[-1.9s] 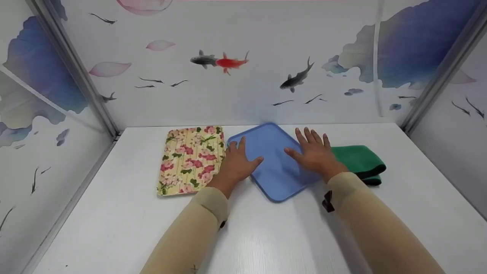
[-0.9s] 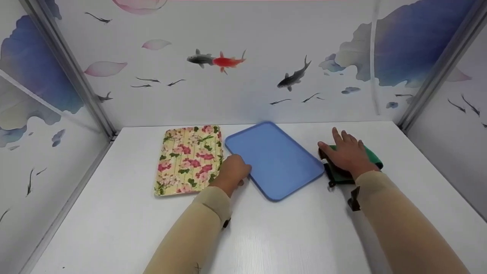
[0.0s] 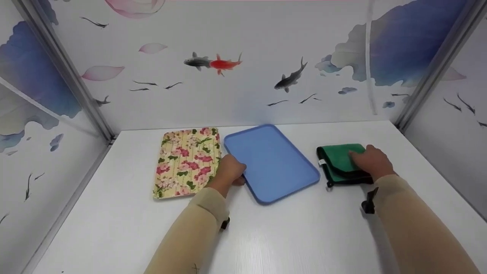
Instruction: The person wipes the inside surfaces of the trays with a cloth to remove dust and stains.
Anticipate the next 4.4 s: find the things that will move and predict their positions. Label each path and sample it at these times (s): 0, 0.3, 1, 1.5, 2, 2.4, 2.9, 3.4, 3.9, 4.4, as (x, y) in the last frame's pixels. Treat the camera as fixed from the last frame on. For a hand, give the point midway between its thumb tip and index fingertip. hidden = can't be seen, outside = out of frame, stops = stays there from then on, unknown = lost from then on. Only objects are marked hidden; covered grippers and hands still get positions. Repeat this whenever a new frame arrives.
blue plastic tray: (270, 163) (270, 162) (270, 160) (271, 159) (271, 157) (271, 157) (272, 156) (270, 155) stops
green cloth with black trim: (345, 163) (344, 161) (342, 158) (337, 144) (332, 137) (326, 138) (309, 141) (297, 145) (291, 148) (291, 148)
left hand: (244, 167) (242, 165) (245, 161) (247, 158) (247, 156) stops

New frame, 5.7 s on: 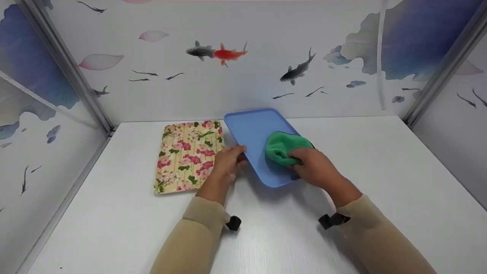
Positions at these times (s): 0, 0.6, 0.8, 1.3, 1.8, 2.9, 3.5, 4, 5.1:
green cloth with black trim: (288, 149) (279, 153) (277, 154) (275, 159) (276, 157) (282, 144) (284, 139) (283, 137) (271, 142)
right hand: (296, 167) (283, 169) (280, 170) (280, 174) (284, 172) (289, 158) (289, 151) (287, 147) (272, 155)

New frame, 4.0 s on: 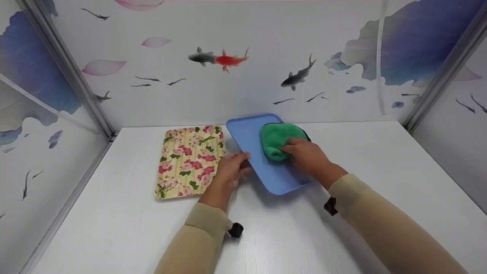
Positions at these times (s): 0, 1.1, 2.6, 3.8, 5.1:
green cloth with black trim: (285, 142) (272, 147) (288, 135) (272, 134) (265, 132)
right hand: (288, 153) (274, 161) (292, 148) (268, 145) (262, 145)

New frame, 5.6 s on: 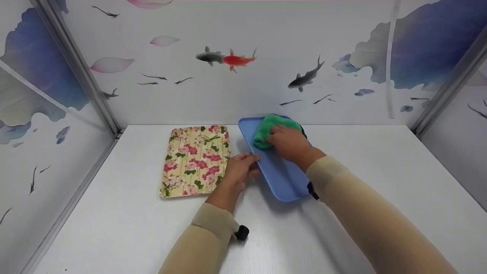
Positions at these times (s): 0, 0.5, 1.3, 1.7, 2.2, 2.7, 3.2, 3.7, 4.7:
green cloth with black trim: (276, 132) (288, 132) (294, 129) (292, 130) (284, 129) (274, 127) (267, 126) (269, 131) (286, 137)
right hand: (274, 144) (286, 143) (291, 139) (285, 137) (276, 137) (264, 133) (261, 138) (268, 145) (289, 150)

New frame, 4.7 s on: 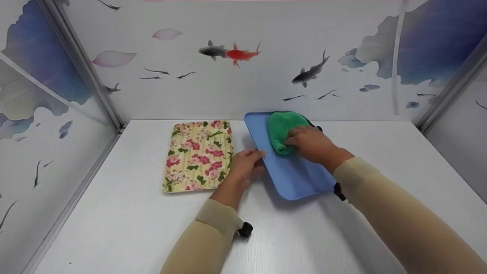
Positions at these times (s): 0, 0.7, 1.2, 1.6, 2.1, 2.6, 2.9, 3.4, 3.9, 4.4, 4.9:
blue plastic tray: (290, 155) (290, 152) (290, 151) (288, 151) (288, 150) (288, 150) (288, 150) (288, 150) (288, 149) (287, 147) (285, 145)
green cloth with black trim: (289, 132) (305, 133) (308, 136) (298, 139) (289, 142) (285, 149) (287, 151) (296, 149) (310, 146) (319, 145) (325, 150)
right hand: (293, 146) (309, 147) (310, 151) (296, 153) (287, 158) (287, 166) (291, 168) (304, 166) (318, 163) (326, 162) (328, 166)

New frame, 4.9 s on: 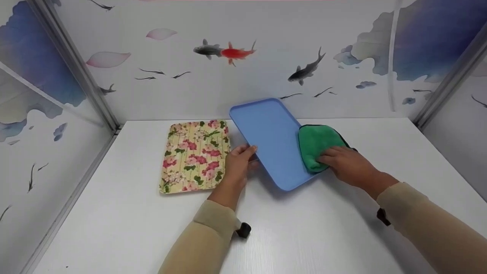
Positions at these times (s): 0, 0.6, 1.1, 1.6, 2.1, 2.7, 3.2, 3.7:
green cloth with black trim: (322, 148) (318, 154) (304, 158) (298, 161) (301, 162) (318, 154) (330, 148) (331, 145)
right hand: (326, 164) (317, 171) (304, 176) (296, 181) (304, 180) (319, 172) (328, 166) (343, 153)

